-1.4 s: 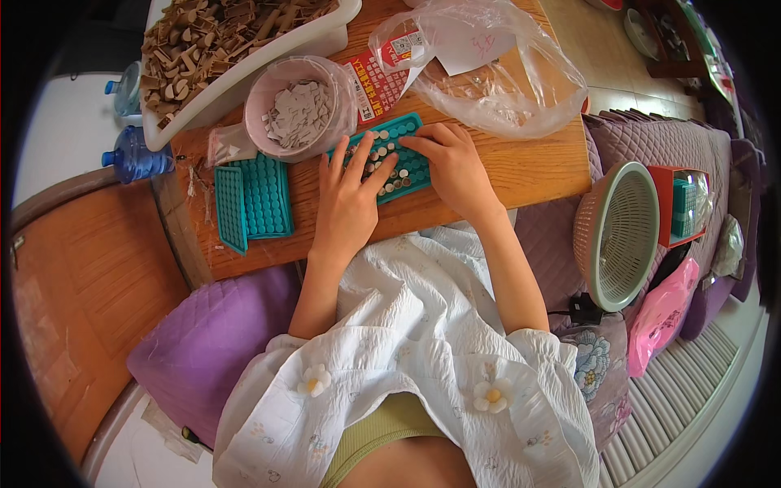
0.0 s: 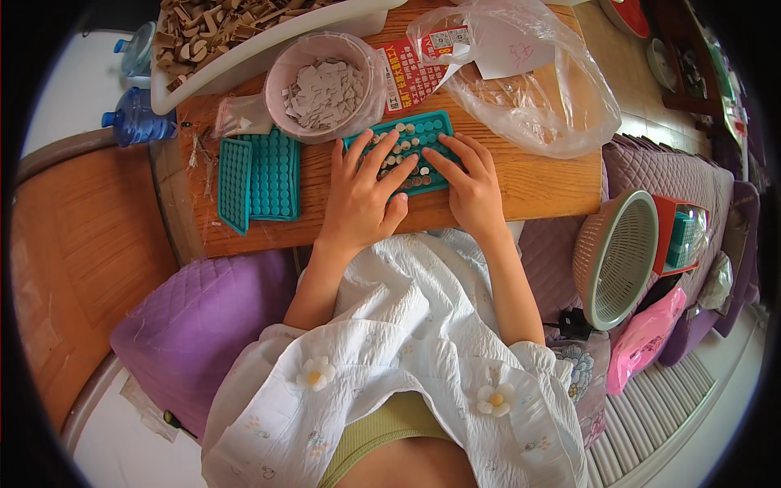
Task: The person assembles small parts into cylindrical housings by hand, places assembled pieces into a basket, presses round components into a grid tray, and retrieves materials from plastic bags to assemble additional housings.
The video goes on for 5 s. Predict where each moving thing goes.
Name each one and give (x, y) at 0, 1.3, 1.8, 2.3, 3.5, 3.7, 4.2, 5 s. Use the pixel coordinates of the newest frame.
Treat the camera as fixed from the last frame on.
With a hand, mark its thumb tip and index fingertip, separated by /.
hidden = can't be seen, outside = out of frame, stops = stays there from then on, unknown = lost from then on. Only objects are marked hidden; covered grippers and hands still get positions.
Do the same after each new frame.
left hand: (397, 192)/(410, 161) (367, 187)/(378, 154) (338, 189)/(355, 160) (352, 195)/(365, 169) (376, 193)/(388, 161) (384, 194)/(393, 162) (398, 191)/(406, 161) (392, 158)/(397, 127)
right hand: (452, 173)/(431, 152) (423, 187)/(415, 158) (430, 183)/(427, 151) (431, 180)/(430, 152) unknown

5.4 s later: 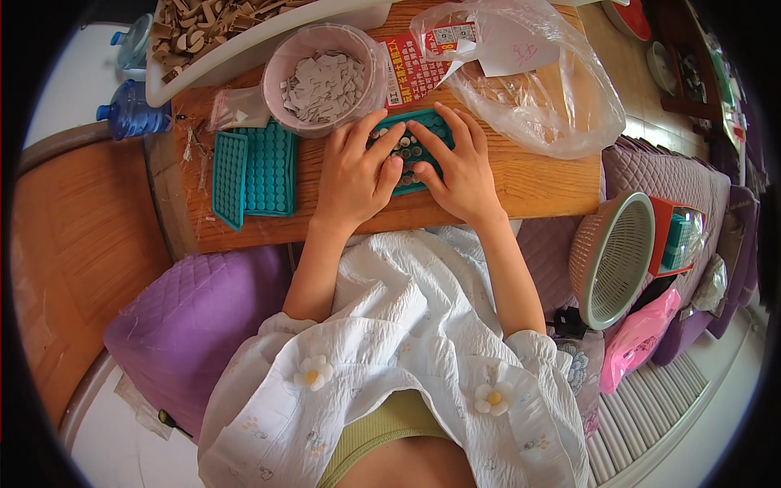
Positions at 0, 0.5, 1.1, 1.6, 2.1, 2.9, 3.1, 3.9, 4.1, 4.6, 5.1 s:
bunch of small cardboard tubes: hidden hidden hidden hidden hidden (548, 260) (590, 259) (551, 266) (567, 262) (563, 262) (572, 275)
left hand: (394, 156)/(400, 125) (352, 177)/(361, 148) (323, 193)/(334, 167) (337, 194)/(347, 171) (351, 201)/(361, 174) (473, 296)/(479, 278) (472, 300)/(478, 286) (468, 277)/(471, 265) (467, 273)/(468, 262) (465, 266)/(466, 256) (461, 262)/(462, 254)
right hand: (416, 165)/(415, 126) (450, 144)/(431, 123) (458, 159)/(443, 146) (469, 176)/(457, 163) (592, 243)/(616, 233) (562, 255)/(567, 257) (588, 259)/(591, 254) (542, 271)/(551, 263) (558, 264)/(563, 263) (547, 272)/(561, 263) (590, 256)/(605, 232)

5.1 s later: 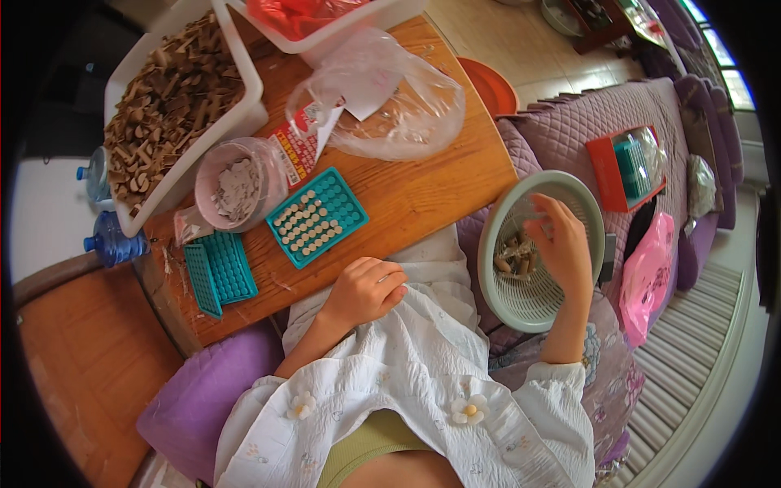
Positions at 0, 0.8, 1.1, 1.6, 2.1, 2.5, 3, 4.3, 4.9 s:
clear plastic bag: (384, 100) (379, 84) (372, 88) (379, 90) (391, 96) (392, 111) (403, 155) (416, 150) (417, 155)
red printed flyer: (301, 139) (301, 139) (301, 139) (301, 139) (301, 139) (301, 139) (388, 133) (431, 145) (344, 130)
left hand: (404, 288)/(401, 281) (356, 89)/(356, 78) (340, 81)/(350, 61) (347, 85)/(353, 69) (369, 134)/(375, 94) (357, 115)/(360, 90) (337, 121)/(347, 89) (440, 163)/(446, 105) (403, 138)/(429, 123)
right hand: (526, 231)/(532, 201) (385, 46)/(379, 44) (390, 80)/(385, 74) (402, 77)/(402, 75) (412, 105)/(412, 100) (441, 164)/(428, 132) (445, 259)/(411, 215) (457, 224)/(447, 179) (462, 237)/(458, 197)

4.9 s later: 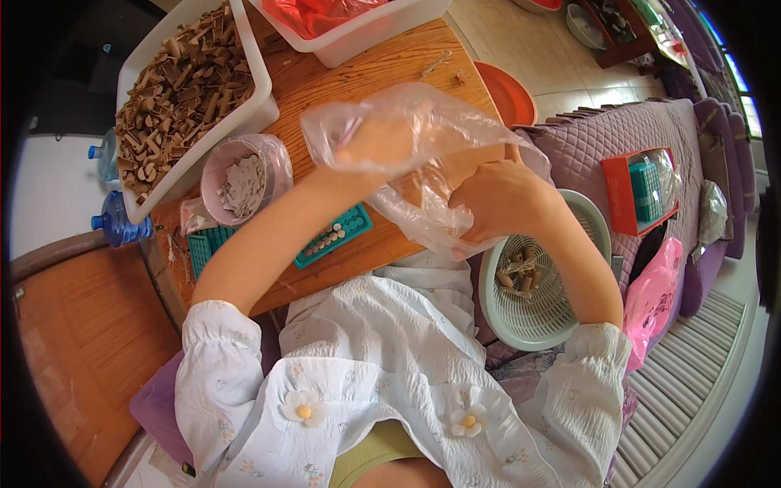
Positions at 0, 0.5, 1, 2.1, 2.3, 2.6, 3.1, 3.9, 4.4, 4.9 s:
clear plastic bag: (425, 165) (417, 154) (411, 187) (393, 165) (400, 180) (435, 178) (496, 185) (525, 195) (474, 295) (449, 196)
red printed flyer: (354, 132) hidden hidden (354, 158) (340, 193) (389, 185) (443, 208) (581, 278) (517, 364) (483, 222)
small brown piece: (459, 79) (459, 79) (474, 53) hidden hidden hidden hidden hidden hidden hidden
left hand: (412, 145)/(440, 132) (385, 121)/(408, 111) (393, 141)/(414, 124) (356, 182)/(346, 124) (336, 207)/(331, 142) (394, 145)/(393, 104) (579, 144)/(579, 91) (454, 80)/(444, 32) (517, 218)/(545, 211) (509, 328)/(531, 329)
right hand: (464, 252)/(463, 210) (504, 132)/(490, 138) (469, 58)/(470, 56) (473, 196)/(473, 173) (513, 227)/(495, 200) (542, 201)/(518, 159) (567, 117)/(597, 66) (631, 165)/(634, 149) (473, 287)/(477, 201) (473, 196)/(493, 141)

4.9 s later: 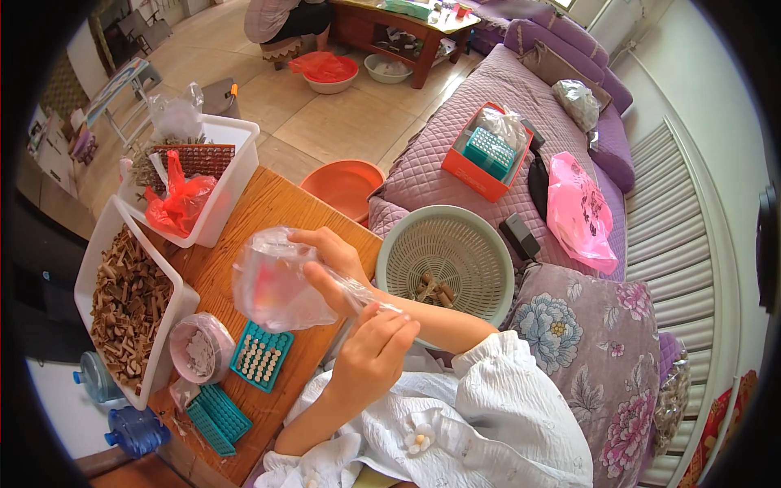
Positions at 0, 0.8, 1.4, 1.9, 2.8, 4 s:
clear plastic bag: (286, 283) (340, 332) (350, 320) (367, 307) (312, 289) (340, 317)
red printed flyer: (269, 283) (327, 349) (340, 327) (350, 309) hidden (337, 332)
left hand: (397, 334)/(409, 323) (314, 309)/(299, 269) (362, 315)/(349, 276) (310, 268)/(319, 281) (311, 279)/(311, 277) (308, 274)/(317, 280)
right hand: (300, 274)/(295, 237) (317, 320)/(294, 284) (346, 300)/(333, 273) (456, 151)/(448, 152) (350, 284)/(312, 257) (334, 279)/(317, 266)

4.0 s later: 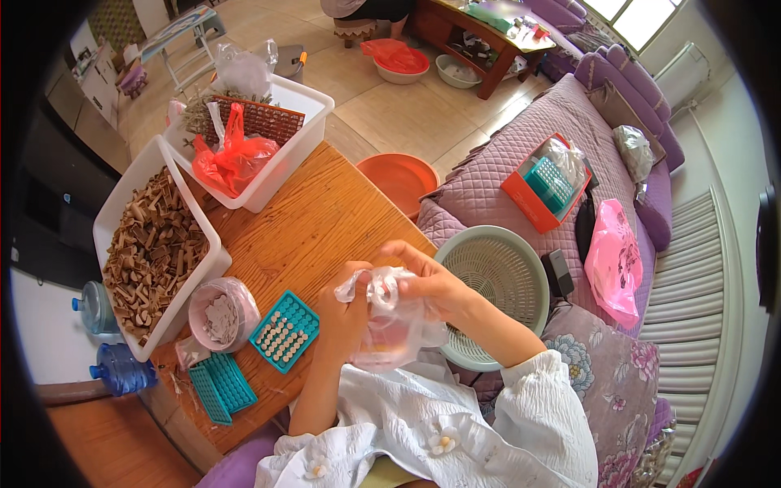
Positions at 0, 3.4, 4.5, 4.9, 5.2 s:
clear plastic bag: (390, 321) (396, 305) (564, 177) (559, 162) (562, 165)
left hand: (367, 270)/(371, 277) (404, 335)/(402, 326) (353, 364)/(357, 359) (353, 364)/(357, 359) (344, 380)/(345, 374)
right hand: (397, 283)/(381, 266) (426, 285)/(409, 272) (551, 201)/(552, 200) (569, 178)/(579, 166) (579, 133)/(588, 120)

